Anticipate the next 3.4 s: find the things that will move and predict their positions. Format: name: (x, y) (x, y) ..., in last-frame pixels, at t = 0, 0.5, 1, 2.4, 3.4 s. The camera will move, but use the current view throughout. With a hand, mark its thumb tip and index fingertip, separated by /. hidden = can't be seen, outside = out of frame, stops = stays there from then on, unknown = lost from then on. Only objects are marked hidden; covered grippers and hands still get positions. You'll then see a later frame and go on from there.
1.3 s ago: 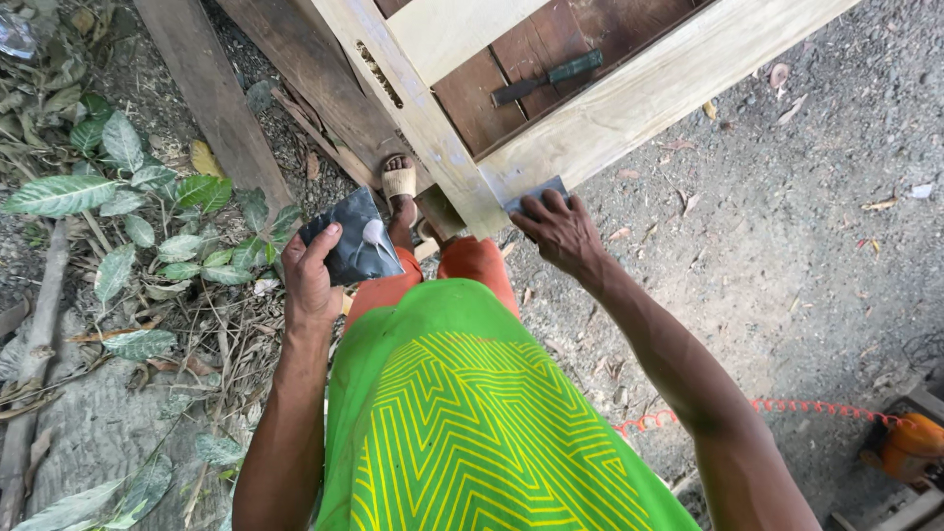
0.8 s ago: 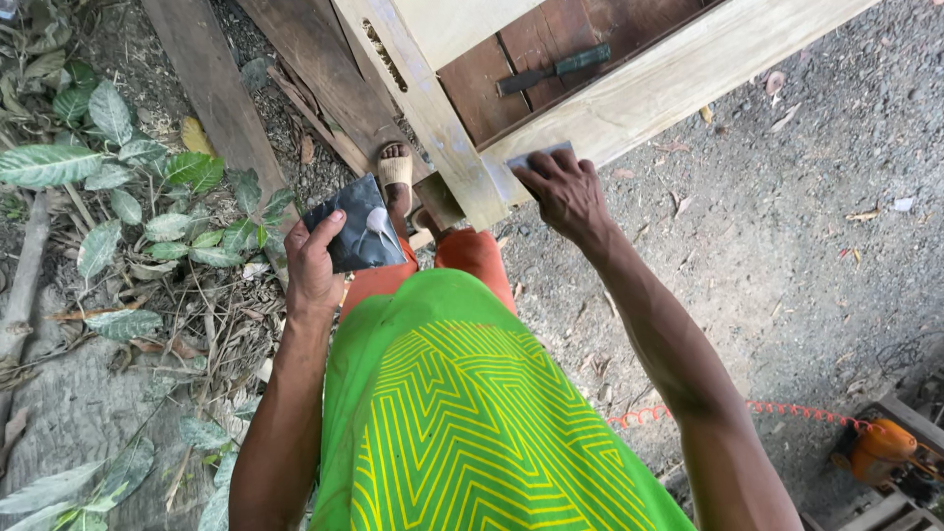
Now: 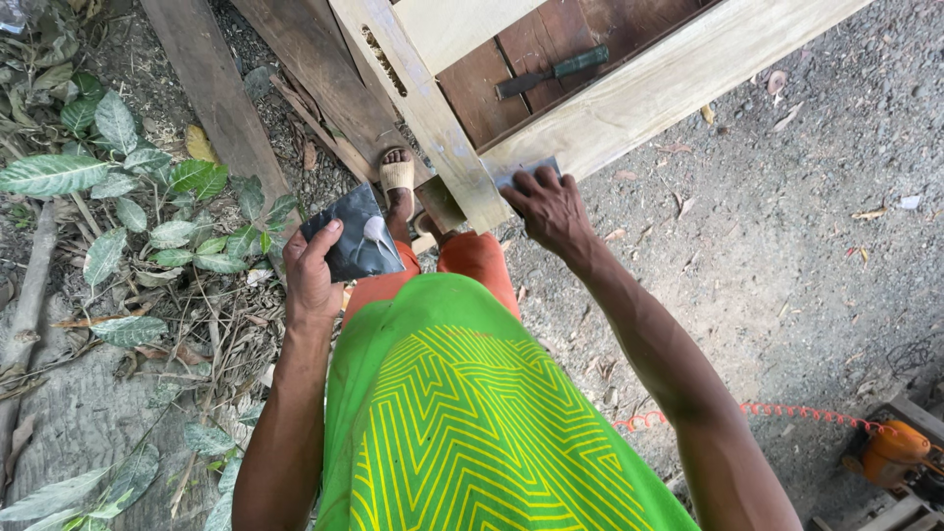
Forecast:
dark square putty plate: (354, 236) (357, 234) (365, 228) (707, 259) outside
small metal putty scraper: (528, 177) (549, 198) (547, 194) (796, 286) (937, 267)
left hand: (333, 226)/(341, 211) (338, 223)/(345, 210) (343, 215)/(349, 198) (711, 250)/(696, 221) outside
right hand: (523, 202)/(504, 188) (542, 226)/(524, 210) (537, 226)/(520, 209) (794, 304)/(797, 279) outside

